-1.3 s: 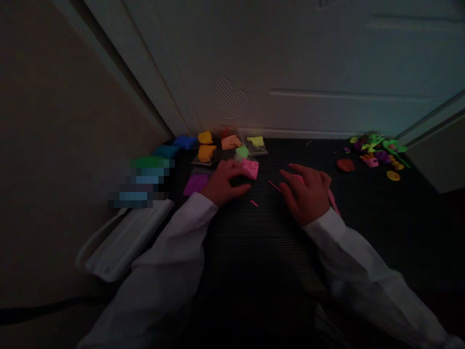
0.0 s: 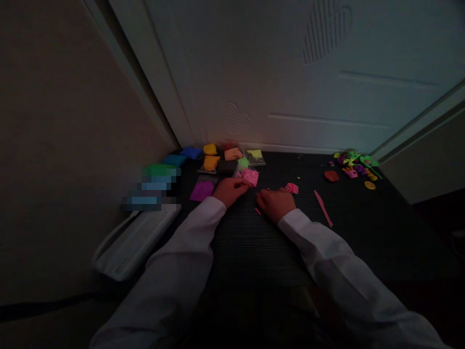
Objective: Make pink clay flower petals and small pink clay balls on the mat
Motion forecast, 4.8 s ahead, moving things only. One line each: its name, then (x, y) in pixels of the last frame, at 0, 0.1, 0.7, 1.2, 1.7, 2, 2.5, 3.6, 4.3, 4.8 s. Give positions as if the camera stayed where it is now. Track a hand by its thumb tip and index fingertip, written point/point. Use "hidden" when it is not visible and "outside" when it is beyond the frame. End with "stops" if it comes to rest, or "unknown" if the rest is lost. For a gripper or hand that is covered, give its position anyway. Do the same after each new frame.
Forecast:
right hand: (259, 195)/(263, 200) (257, 194)/(262, 198) (249, 201)/(254, 205) (247, 204)/(251, 207) (247, 201)/(253, 203) (243, 204)/(249, 208) (247, 199)/(254, 202) (257, 206)/(262, 207) (256, 208)/(262, 206) (254, 204)/(257, 205)

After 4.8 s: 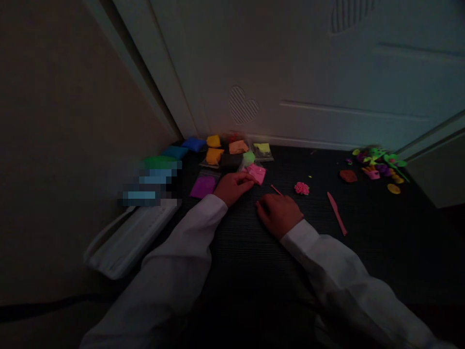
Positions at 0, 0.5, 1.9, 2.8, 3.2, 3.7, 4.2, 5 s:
right hand: (259, 204)/(262, 205) (260, 224)/(261, 199) (256, 231)/(254, 206) (255, 235)/(252, 206) (256, 230)/(256, 203) (254, 236)/(253, 206) (256, 228)/(259, 200) (248, 232)/(251, 202)

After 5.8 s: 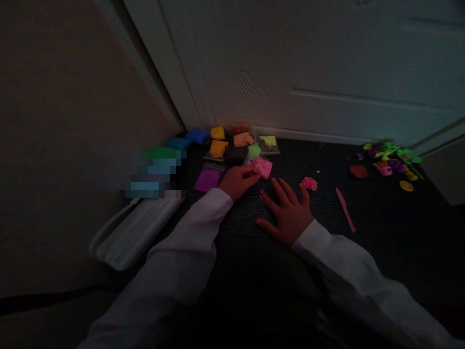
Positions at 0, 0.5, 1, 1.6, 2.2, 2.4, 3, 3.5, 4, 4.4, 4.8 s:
pink plastic clay knife: (346, 209) (346, 209) (346, 209) (346, 209) (346, 209) (346, 209) (346, 209) (346, 209) (346, 209) (344, 208) (357, 203)
left hand: (260, 178)/(263, 178) (260, 177)/(263, 177) (260, 177)/(263, 178) (260, 177)/(263, 178) (260, 177)/(263, 178) (260, 177)/(262, 178) (260, 177)/(262, 178) (260, 177)/(262, 177) (260, 187)/(262, 184) (258, 196)/(262, 191) (259, 195)/(261, 194)
right hand: (256, 225)/(259, 196) (254, 230)/(256, 199) (257, 225)/(259, 196) (256, 229)/(257, 199) (256, 231)/(256, 201) (258, 226)/(260, 198) (257, 226)/(259, 197) (256, 230)/(257, 200) (300, 199)/(306, 178) (347, 214)/(348, 211) (360, 212)/(359, 210)

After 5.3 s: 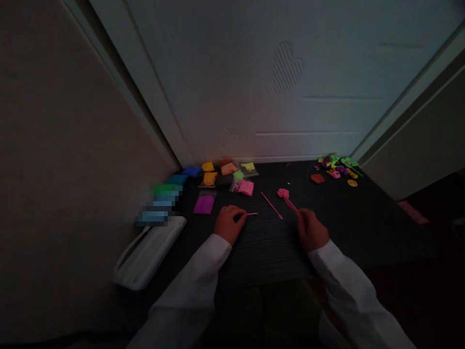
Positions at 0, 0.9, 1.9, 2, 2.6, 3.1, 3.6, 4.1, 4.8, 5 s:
pink plastic clay knife: (294, 208) (263, 223) (263, 222) (262, 223) (264, 224) (263, 221) (265, 216) stops
left hand: (246, 214)/(247, 213) (249, 223)/(249, 221) (250, 223)/(249, 219) (250, 223)/(249, 219) (250, 223)/(249, 221) (250, 223)/(248, 221) (248, 222)/(248, 218) (255, 214)/(254, 207) (251, 212)/(250, 210) (245, 214)/(245, 212)
right hand: (298, 217)/(299, 211) (268, 231)/(267, 227) (267, 232)/(264, 226) (267, 232)/(264, 227) (267, 232)/(265, 229) (268, 230)/(267, 226) (271, 226)/(267, 220) (273, 223)/(269, 218) (274, 222)/(270, 216) (272, 225)/(268, 218)

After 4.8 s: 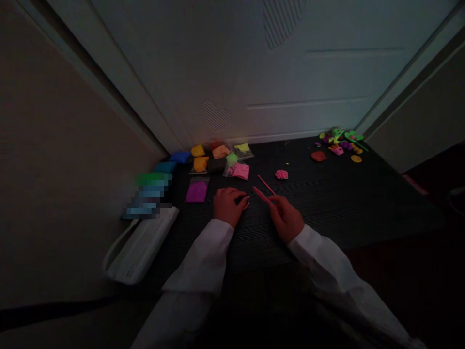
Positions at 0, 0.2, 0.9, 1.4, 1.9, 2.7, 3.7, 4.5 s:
pink plastic clay knife: (264, 198) (263, 200) (259, 208) (257, 208) (259, 207) (266, 204) (258, 211) (260, 212)
left hand: (248, 197)/(246, 195) (242, 200)/(241, 197) (244, 210)/(243, 206) (245, 211)/(245, 206) (245, 211)/(244, 207) (244, 211)/(243, 206) (243, 211)/(243, 210) (239, 208)/(240, 206)
right hand: (272, 206)/(268, 200) (270, 209)/(266, 202) (266, 217)/(259, 210) (265, 217)/(261, 213) (266, 215)/(261, 210) (272, 210)/(269, 206) (267, 217)/(261, 214) (267, 218)/(264, 216)

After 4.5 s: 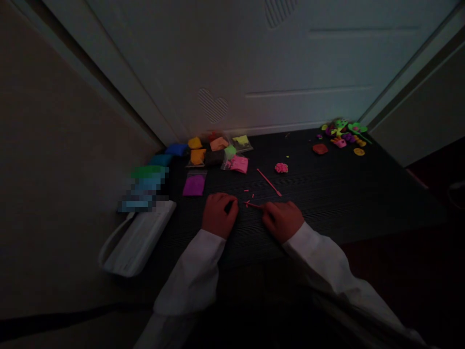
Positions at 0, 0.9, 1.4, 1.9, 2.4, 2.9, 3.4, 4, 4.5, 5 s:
pink plastic clay knife: (259, 207) (254, 206) (293, 185) (300, 191) (301, 184) (301, 184) (301, 184) hidden hidden hidden
small pink clay piece: (248, 202) (248, 202) (244, 205) (237, 199) (244, 160) (245, 161) (252, 163) (254, 161) (256, 156) (257, 156)
left hand: (237, 203)/(239, 200) (235, 200)/(237, 198) (240, 204)/(243, 198) (237, 195)/(239, 193) (243, 167)/(245, 166) (245, 170)/(248, 170) (240, 166)/(243, 165) stops
right hand: (265, 213)/(263, 210) (264, 211)/(259, 207) (299, 195)/(293, 188) (293, 193)/(288, 184) (252, 174)/(247, 161) (253, 174)/(247, 168) (255, 172)/(259, 171) (261, 167)/(260, 168) (266, 162)/(260, 156) (262, 164)/(260, 162)

